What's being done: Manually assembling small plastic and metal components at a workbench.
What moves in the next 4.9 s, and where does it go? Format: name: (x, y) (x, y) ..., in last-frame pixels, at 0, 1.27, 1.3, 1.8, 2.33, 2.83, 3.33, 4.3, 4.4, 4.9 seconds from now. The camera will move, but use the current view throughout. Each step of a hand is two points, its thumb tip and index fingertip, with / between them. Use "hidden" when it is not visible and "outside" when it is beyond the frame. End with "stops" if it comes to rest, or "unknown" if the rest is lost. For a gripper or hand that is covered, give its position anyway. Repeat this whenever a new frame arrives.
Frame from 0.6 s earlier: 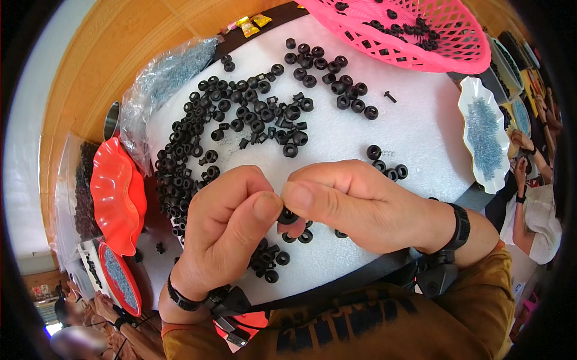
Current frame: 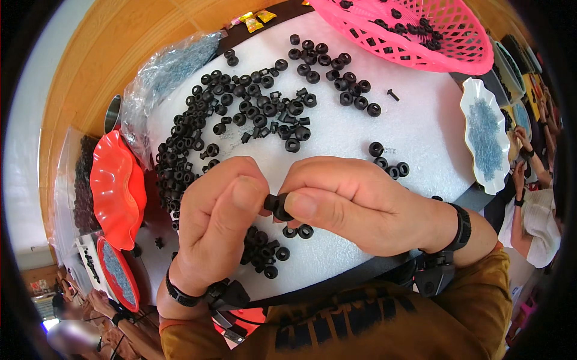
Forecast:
black plastic ring housing: (376, 149) (376, 149) (376, 149) (376, 149) (405, 144) (409, 155) (441, 213) (450, 219) (453, 218) (438, 239)
small metal coil spring: (390, 150) (390, 150) (390, 150) (390, 150) (390, 150) (390, 150) (390, 150) hidden hidden (430, 238)
left hand: (253, 180)/(260, 205) (237, 252)/(229, 261) (239, 254)/(231, 263) (315, 270)/(303, 268) (353, 158)/(372, 141) (358, 177)/(378, 147) (393, 242)/(420, 206) (383, 150)/(384, 145) (383, 150)/(386, 144) (395, 246)/(392, 227)
right hand: (297, 205)/(302, 216) (438, 220)/(414, 208) (437, 240)/(418, 225) outside (456, 326)/(434, 333) (416, 260)/(393, 263) (423, 214)/(390, 202) (430, 232)/(397, 225) (425, 237)/(407, 223) (407, 260)/(392, 238)

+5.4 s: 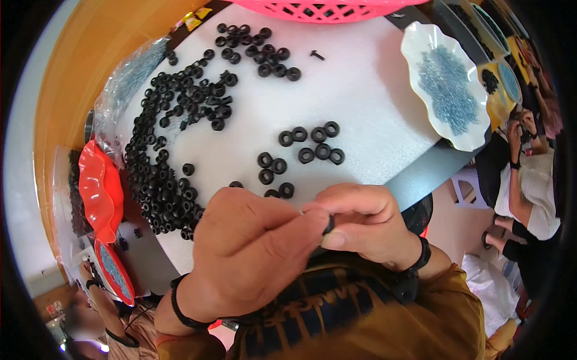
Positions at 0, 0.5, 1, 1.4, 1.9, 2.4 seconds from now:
black plastic ring housing: (328, 224) (324, 229) (321, 233) (318, 234) (314, 226) (307, 217)
small metal coil spring: (308, 217) (311, 224) (313, 230) (311, 229) (309, 222) (304, 214)
small black plastic plug: (184, 125) (184, 125) (184, 125) (184, 124) (193, 147) (264, 217)
left hand: (301, 235)/(316, 216) (281, 251)/(300, 234) (169, 140)/(167, 135) (182, 130)/(178, 124) (188, 161)/(188, 146) (264, 229)/(252, 204)
right hand: (326, 241)/(308, 211) (316, 250)/(289, 232) (326, 240)/(300, 217) (324, 238)/(296, 219) (324, 219)/(299, 212) (320, 217)/(294, 204)

